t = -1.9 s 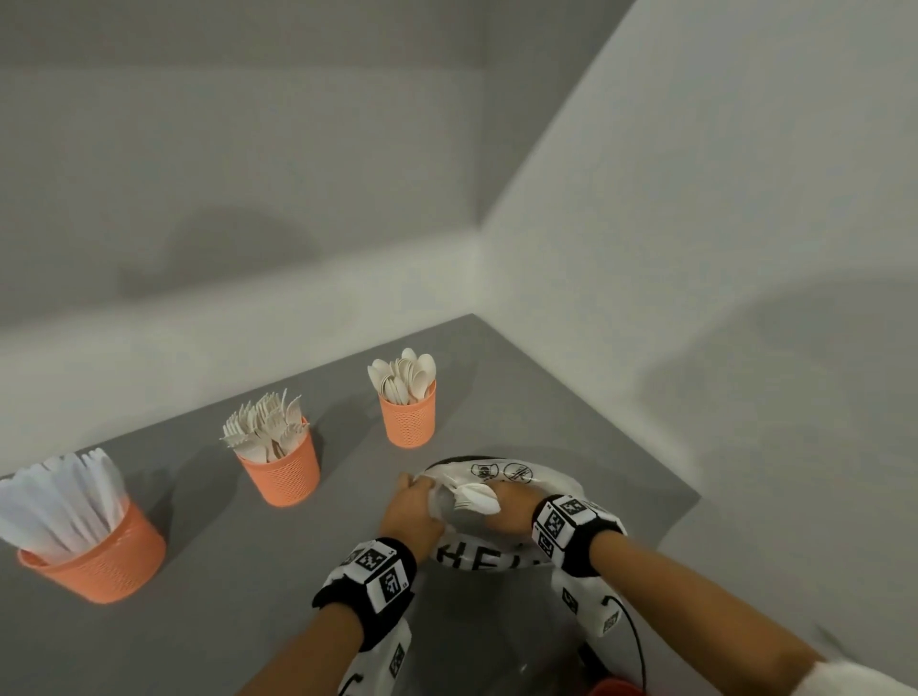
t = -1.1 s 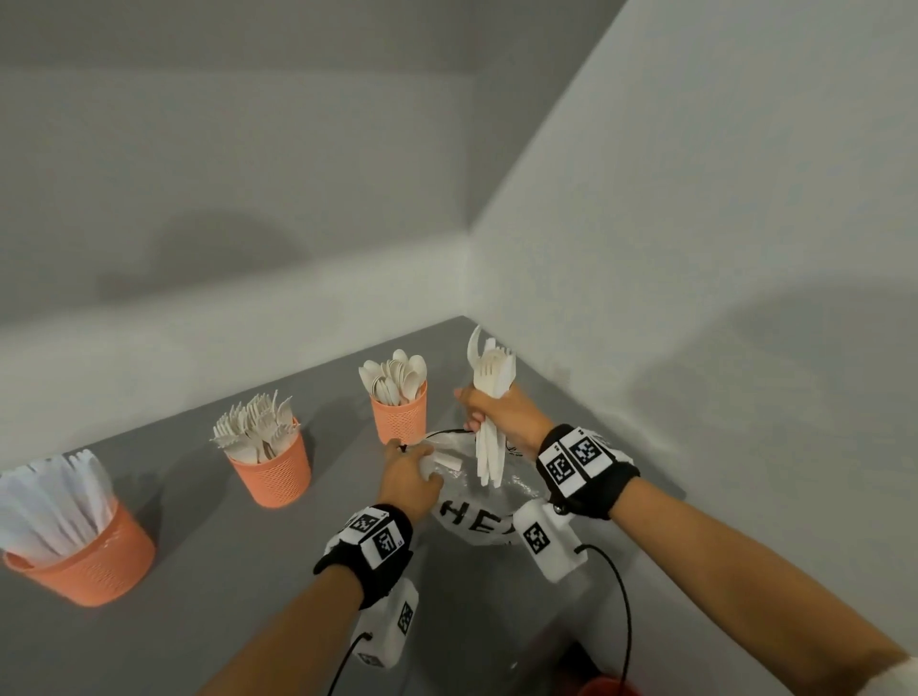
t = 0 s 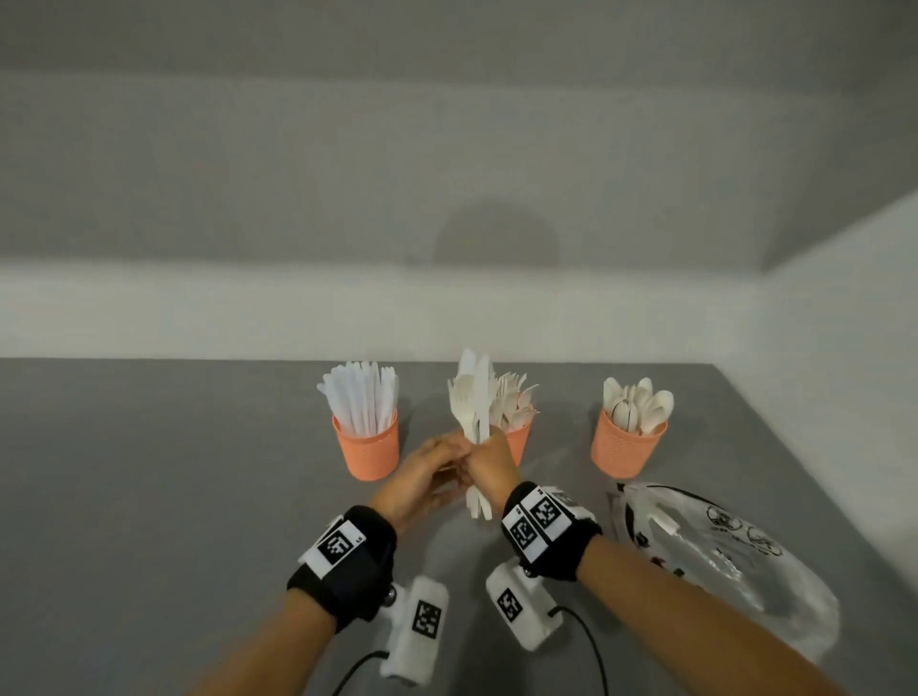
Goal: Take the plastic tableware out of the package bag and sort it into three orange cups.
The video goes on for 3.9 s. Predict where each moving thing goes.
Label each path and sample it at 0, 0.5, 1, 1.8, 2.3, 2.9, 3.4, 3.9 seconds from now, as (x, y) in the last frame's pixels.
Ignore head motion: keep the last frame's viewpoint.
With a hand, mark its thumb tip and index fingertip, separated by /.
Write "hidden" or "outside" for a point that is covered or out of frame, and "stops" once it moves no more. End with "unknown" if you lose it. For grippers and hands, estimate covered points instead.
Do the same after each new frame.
bunch of white plastic cutlery: (475, 431) (451, 468) (457, 447) (474, 433) (491, 419) (478, 452) (495, 439) (484, 448)
white plastic knives: hidden hidden hidden (430, 382) (412, 404) (441, 446) (433, 401) (438, 402)
left hand: (470, 447)/(477, 449) (461, 438)/(465, 440) (429, 380)/(441, 397) (421, 354)/(439, 368) (458, 373)/(445, 389) (491, 400)/(482, 425) (464, 388)/(465, 397) (451, 386)/(450, 390)
right hand: (451, 439)/(448, 439) (421, 483)/(435, 490) (431, 453)/(429, 454) (451, 439)/(448, 434) (482, 427)/(492, 425) (442, 460)/(444, 470) (470, 432)/(472, 448) (459, 445)/(457, 458)

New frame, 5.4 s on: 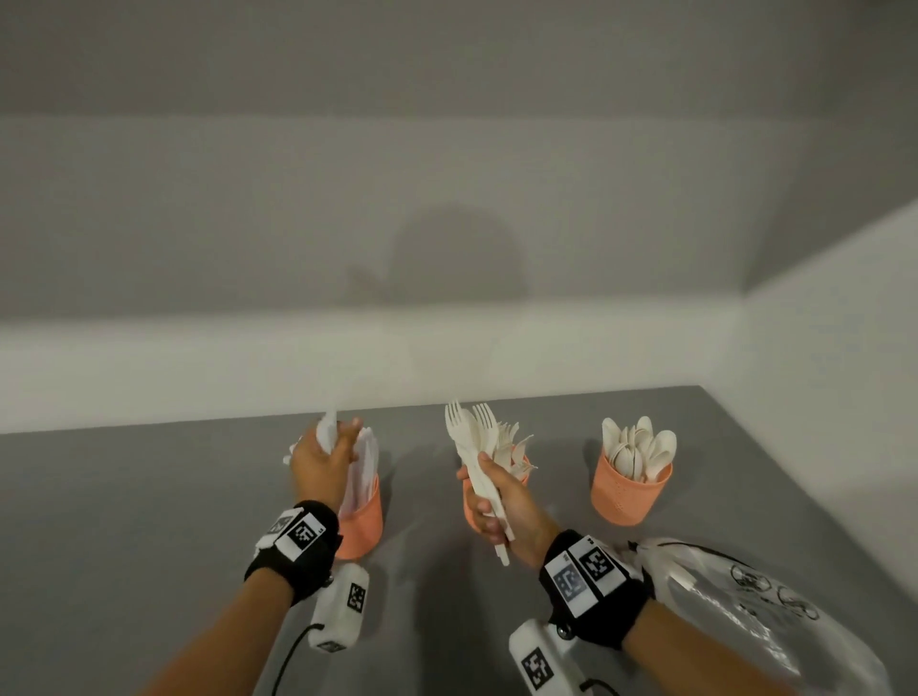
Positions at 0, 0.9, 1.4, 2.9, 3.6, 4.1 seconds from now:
bunch of white plastic cutlery: (479, 471) (481, 472) (515, 485) (560, 544) (627, 478) (697, 429)
white plastic forks: hidden hidden (433, 458) (511, 465) (566, 416) (541, 423)
left hand: (355, 418)/(351, 430) (430, 427)/(426, 430) (419, 430)/(443, 426) (500, 418)/(514, 446) (585, 417)/(580, 430) (551, 380)/(566, 403)
right hand: (480, 451)/(460, 475) (472, 454)/(458, 475) (517, 467)/(493, 488) (548, 518)/(533, 549) (612, 451)/(604, 453) (717, 408)/(710, 400)

